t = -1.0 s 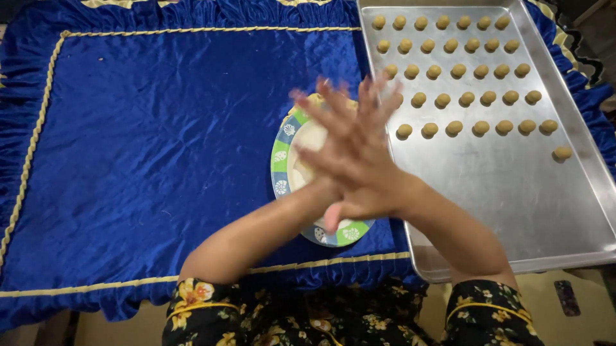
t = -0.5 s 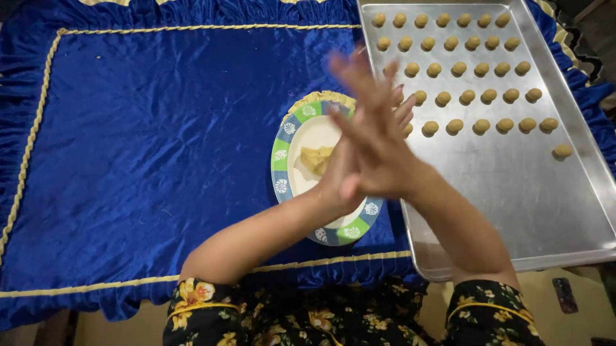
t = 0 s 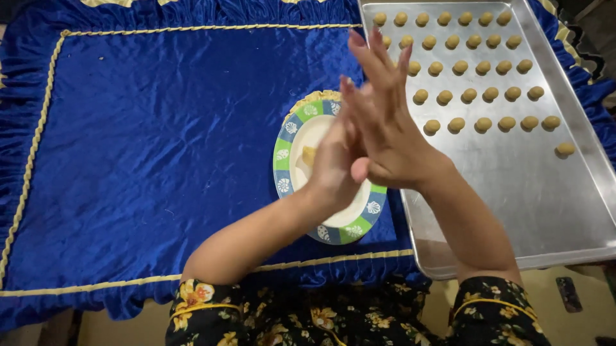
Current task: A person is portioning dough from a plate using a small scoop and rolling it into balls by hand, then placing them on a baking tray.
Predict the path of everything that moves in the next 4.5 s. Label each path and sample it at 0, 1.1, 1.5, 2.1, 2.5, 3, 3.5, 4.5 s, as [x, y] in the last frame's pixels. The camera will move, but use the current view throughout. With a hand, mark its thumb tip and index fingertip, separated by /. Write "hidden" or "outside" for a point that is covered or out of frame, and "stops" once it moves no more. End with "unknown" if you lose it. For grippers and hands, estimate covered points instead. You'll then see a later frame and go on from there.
left hand: [351, 119]/[381, 91] [342, 104]/[373, 78] [367, 115]/[386, 82] [349, 105]/[376, 77] [338, 94]/[380, 68] [357, 110]/[370, 82] [371, 117]/[362, 89] [345, 132]/[393, 82]
right hand: [347, 182]/[324, 95] [345, 199]/[335, 108] [350, 197]/[332, 108] [338, 174]/[322, 104] [339, 187]/[320, 108] [330, 225]/[300, 153] [331, 236]/[293, 161] [339, 168]/[335, 98]

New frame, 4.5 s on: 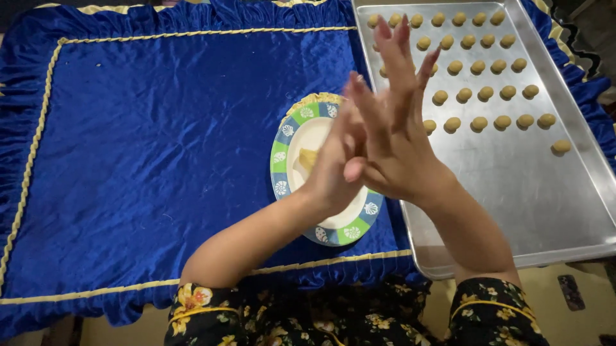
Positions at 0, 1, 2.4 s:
left hand: [337, 133]/[385, 83] [318, 88]/[366, 58] [387, 125]/[405, 82]
right hand: [333, 169]/[326, 99] [316, 226]/[285, 158] [323, 226]/[282, 162]

